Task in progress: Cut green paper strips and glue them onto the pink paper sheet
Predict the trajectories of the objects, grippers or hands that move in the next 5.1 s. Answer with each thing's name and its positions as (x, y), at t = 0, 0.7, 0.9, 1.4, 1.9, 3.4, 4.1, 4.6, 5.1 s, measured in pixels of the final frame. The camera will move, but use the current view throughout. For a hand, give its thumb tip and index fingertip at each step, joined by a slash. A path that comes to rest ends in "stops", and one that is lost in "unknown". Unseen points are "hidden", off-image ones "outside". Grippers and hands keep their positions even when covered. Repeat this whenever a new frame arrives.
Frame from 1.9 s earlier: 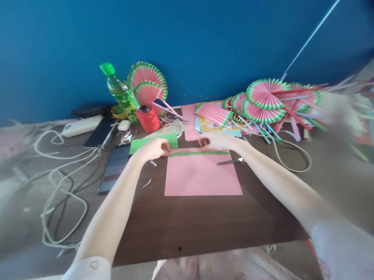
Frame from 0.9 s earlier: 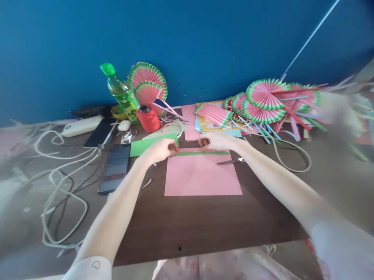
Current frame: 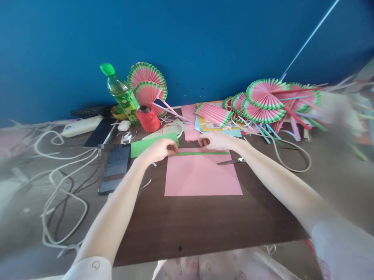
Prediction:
left hand: (175, 154)/(176, 154) (171, 151)/(172, 151) (168, 152)/(168, 152) (169, 154)/(167, 152) (169, 153)/(168, 152) (173, 149)/(184, 155) (166, 147)/(180, 148) (154, 142)/(156, 136) (158, 145)/(163, 138)
right hand: (202, 151)/(204, 148) (201, 152)/(204, 148) (202, 151)/(204, 148) (202, 152)/(204, 148) (202, 151)/(204, 148) (204, 150)/(204, 148) (209, 146)/(204, 148) (206, 143)/(206, 144) (192, 134)/(186, 135)

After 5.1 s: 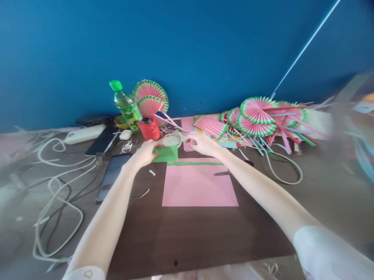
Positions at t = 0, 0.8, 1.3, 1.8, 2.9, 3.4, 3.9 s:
thin white tape roll: (172, 141) (187, 149) (191, 153) (192, 158) (189, 153) (185, 151) (183, 151)
left hand: (158, 155)/(163, 148) (159, 150)/(160, 146) (183, 159)/(185, 157) (191, 160)/(193, 165) (193, 156)/(194, 154) (194, 152)/(193, 148) (190, 156)/(189, 150)
right hand: (191, 145)/(185, 146) (201, 155)/(200, 153) (204, 156)/(204, 155) (201, 156)/(195, 152) (192, 151)/(193, 152) stops

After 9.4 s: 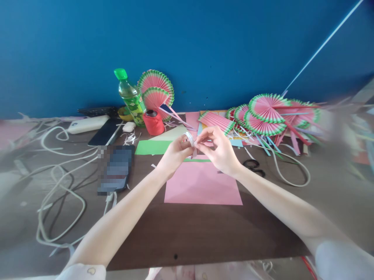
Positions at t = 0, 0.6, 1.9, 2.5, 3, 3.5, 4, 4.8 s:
thin white tape roll: (189, 144) (187, 143) (199, 152) (198, 151) (169, 136) (156, 135) (159, 142) (160, 143)
short piece of white tape: hidden hidden hidden hidden (198, 145) (190, 149) (187, 150) (182, 156)
left hand: (196, 150)/(198, 139) (193, 145)/(194, 140) (199, 156)/(208, 147) (198, 152)/(207, 146) (172, 142)/(178, 133) (176, 146)/(176, 150) (183, 150)/(180, 154) (176, 155)/(172, 158)
right hand: (198, 145)/(201, 141) (197, 148)/(198, 144) (204, 138)/(209, 133) (207, 134)/(209, 127) (205, 136)/(207, 135) (196, 144)/(201, 144) (195, 146)/(200, 147) (187, 155)/(192, 150)

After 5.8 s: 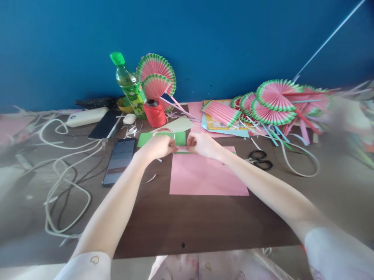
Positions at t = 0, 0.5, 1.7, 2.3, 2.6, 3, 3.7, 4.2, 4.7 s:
thin white tape roll: (164, 137) (164, 137) (164, 136) (164, 136) (164, 136) (164, 136) (164, 136) (165, 136) (184, 137)
left hand: (177, 150)/(172, 154) (176, 151)/(172, 155) (176, 151)/(172, 155) (176, 151)/(170, 154) (176, 152)/(170, 153) (173, 151)/(169, 152) (174, 151)/(169, 153) (169, 145)/(167, 142) (182, 144)/(179, 143)
right hand: (189, 150)/(190, 147) (190, 151)/(190, 148) (189, 151)/(189, 149) (190, 152)/(188, 150) (190, 151)/(188, 150) (191, 151)/(189, 149) (190, 153)/(193, 150) (190, 152)/(193, 151) (195, 136)/(190, 131)

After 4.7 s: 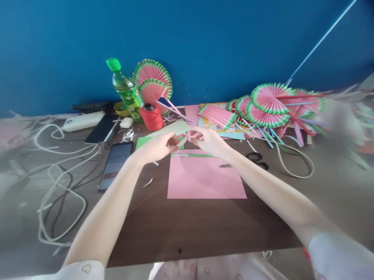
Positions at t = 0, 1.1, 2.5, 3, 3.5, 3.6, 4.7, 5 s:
thin white tape roll: (181, 141) (182, 144) (178, 140) (166, 132) (158, 140) (154, 141) (157, 141) (158, 142)
short piece of white tape: hidden hidden (187, 140) (182, 144) (191, 142) (196, 143) (204, 150) (205, 154)
left hand: (178, 148)/(176, 147) (180, 152)/(181, 158) (181, 138)/(176, 150) (166, 133)/(165, 143) (176, 136)/(175, 140) (186, 142)/(185, 146) (189, 151)/(193, 154) (191, 154)/(194, 157)
right hand: (192, 140)/(186, 135) (190, 143)/(187, 144) (192, 142)/(200, 142) (192, 144)/(193, 145) (200, 142)/(199, 142) (205, 144)/(204, 144) (208, 150)/(217, 152) (209, 156)/(219, 156)

